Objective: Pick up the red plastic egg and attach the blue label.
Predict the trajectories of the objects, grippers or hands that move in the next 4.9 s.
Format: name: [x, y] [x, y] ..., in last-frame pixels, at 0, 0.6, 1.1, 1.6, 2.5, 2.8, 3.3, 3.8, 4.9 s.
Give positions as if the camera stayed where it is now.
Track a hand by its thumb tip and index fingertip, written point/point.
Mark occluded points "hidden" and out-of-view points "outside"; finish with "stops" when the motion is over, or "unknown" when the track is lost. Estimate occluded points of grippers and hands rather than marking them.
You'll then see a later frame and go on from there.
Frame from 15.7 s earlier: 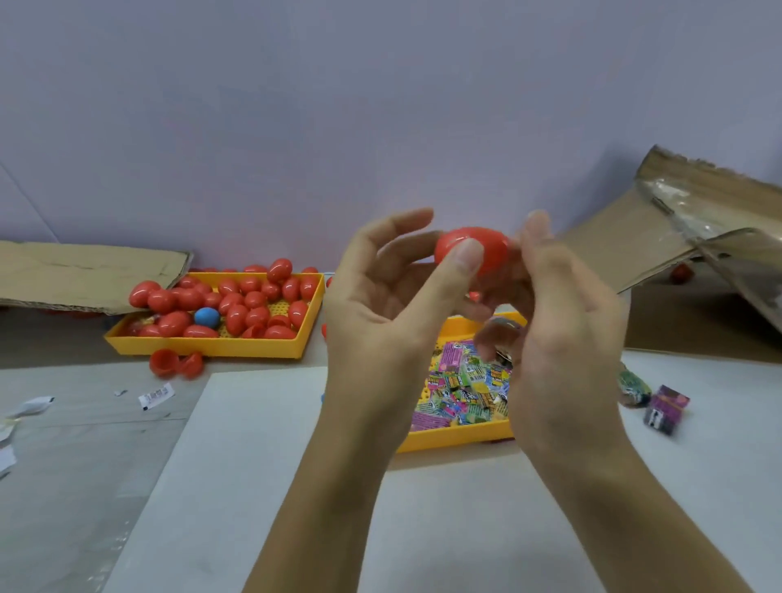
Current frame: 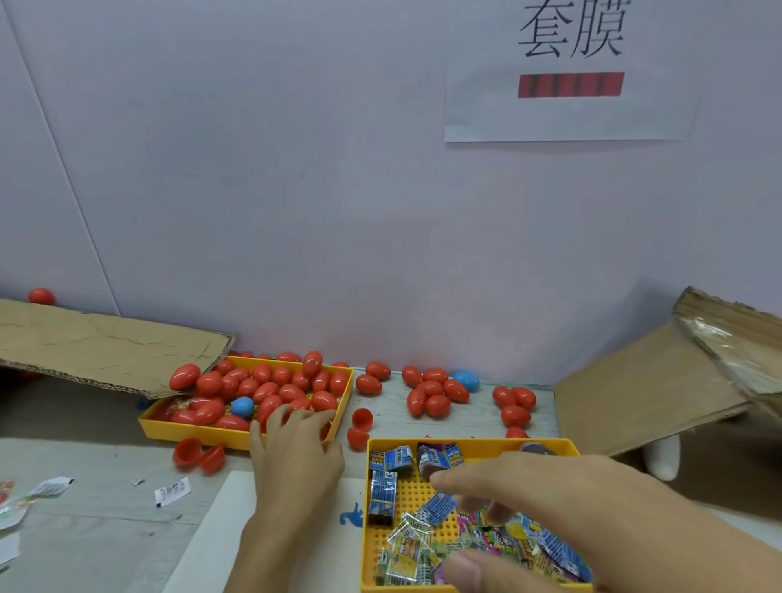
red plastic egg: hidden hidden [575, 363] [564, 498] outside [516, 588] [498, 579] [514, 585] [475, 565]

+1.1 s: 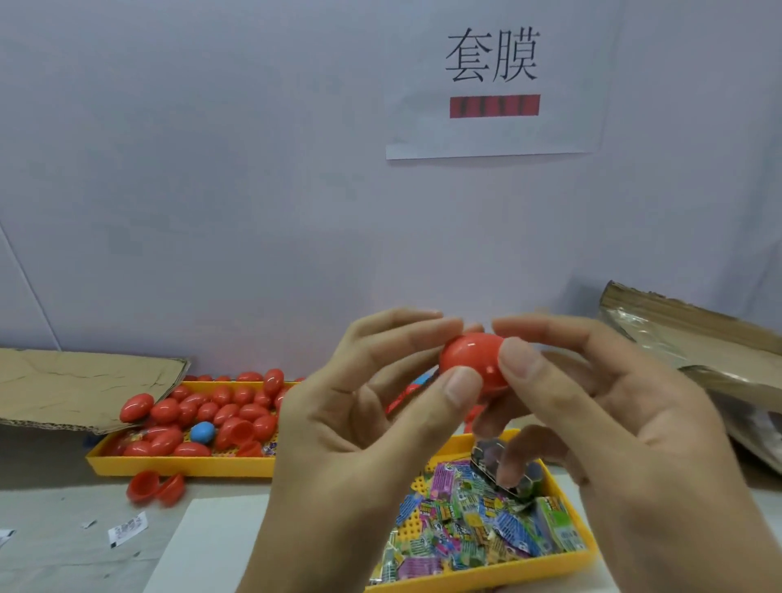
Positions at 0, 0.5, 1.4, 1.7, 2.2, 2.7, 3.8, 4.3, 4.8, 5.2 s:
red plastic egg: [477, 363] [481, 480] outside [467, 570] [451, 565] [464, 568] [429, 555] [406, 564] outside outside
blue sleeve label: hidden hidden hidden hidden hidden hidden [501, 538] [507, 559] [508, 589] outside
left hand: [484, 388]/[471, 328] [458, 509]/[481, 490] [412, 546]/outside outside/[470, 557] [422, 539]/outside [458, 591]/[457, 543] [445, 583]/[428, 536] [426, 574]/[428, 530] outside outside
right hand: [511, 397]/[462, 336] [494, 545]/[488, 440] outside/[446, 558] [509, 551]/[467, 543] [472, 589]/[455, 542] [495, 560]/[465, 556] [470, 561]/[500, 565] [521, 527]/[519, 535] [517, 548]/[505, 549] [495, 566]/[494, 533]

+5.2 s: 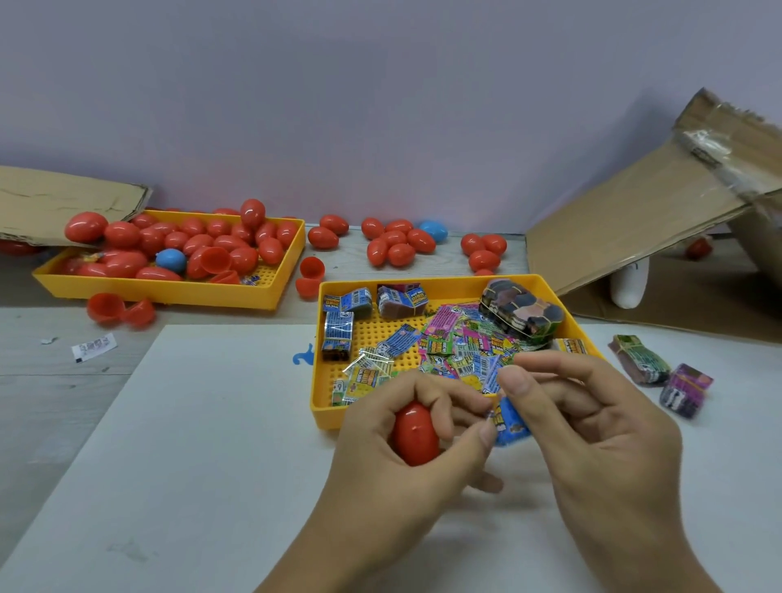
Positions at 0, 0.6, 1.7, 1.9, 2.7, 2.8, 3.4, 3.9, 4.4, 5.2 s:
red plastic egg: [415, 433] [430, 434] [415, 435] [394, 427] [426, 381] [440, 381] [458, 393] [457, 398] [473, 404] [474, 404]
blue sleeve label: [510, 422] [521, 433] [500, 430] [480, 407] [479, 382] [484, 381] [487, 392] [486, 395] [501, 410] [502, 417]
left hand: [496, 433]/[455, 448] [513, 455]/[464, 447] [502, 436]/[452, 458] [474, 417]/[432, 445] [452, 385]/[435, 338] [472, 396]/[443, 338] [474, 420]/[468, 371] [476, 419]/[469, 366] [487, 429]/[483, 360] [481, 423]/[463, 368]
right hand: [516, 384]/[516, 353] [509, 385]/[510, 360] [505, 369]/[497, 372] [511, 396]/[504, 428] [474, 402]/[471, 409] [485, 398]/[475, 403] [495, 387]/[474, 405] [482, 402]/[481, 398] [509, 398]/[492, 384] [518, 391]/[459, 393]

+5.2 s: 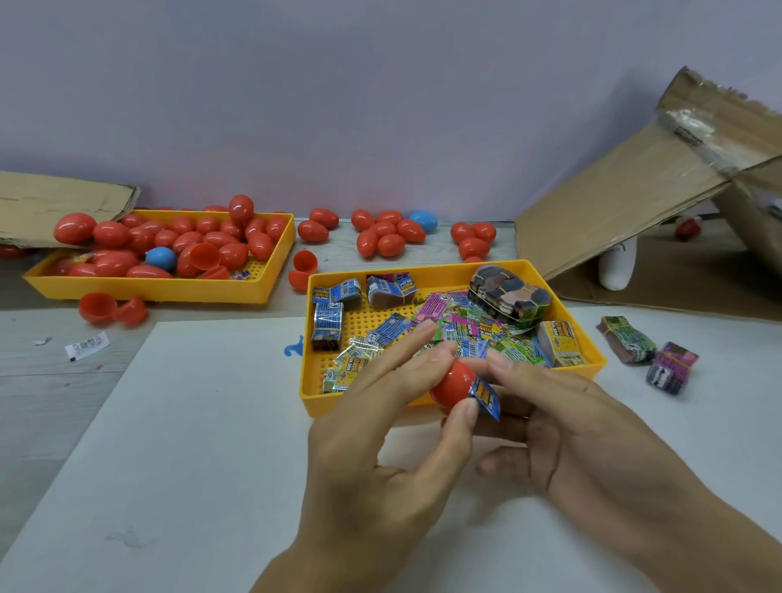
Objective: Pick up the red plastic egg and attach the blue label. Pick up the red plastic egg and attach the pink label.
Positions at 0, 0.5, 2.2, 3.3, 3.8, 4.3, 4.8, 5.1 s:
red plastic egg: [457, 385] [452, 379] [469, 391] [451, 372] [459, 380] [475, 362] outside outside
blue sleeve label: [484, 396] [478, 392] [495, 405] [459, 368] [456, 380] [477, 362] outside outside
left hand: [465, 404]/[445, 351] [457, 392]/[445, 342] [485, 417]/[472, 357] [459, 387]/[453, 341] [444, 382]/[449, 344] [453, 396]/[444, 327] [432, 394]/[403, 348] [415, 391]/[410, 353]
right hand: [497, 370]/[442, 376] [507, 403]/[445, 383] [493, 387]/[446, 387] [457, 440]/[496, 290] [449, 413]/[460, 357] [490, 411]/[491, 353] outside [623, 287]/[622, 303]

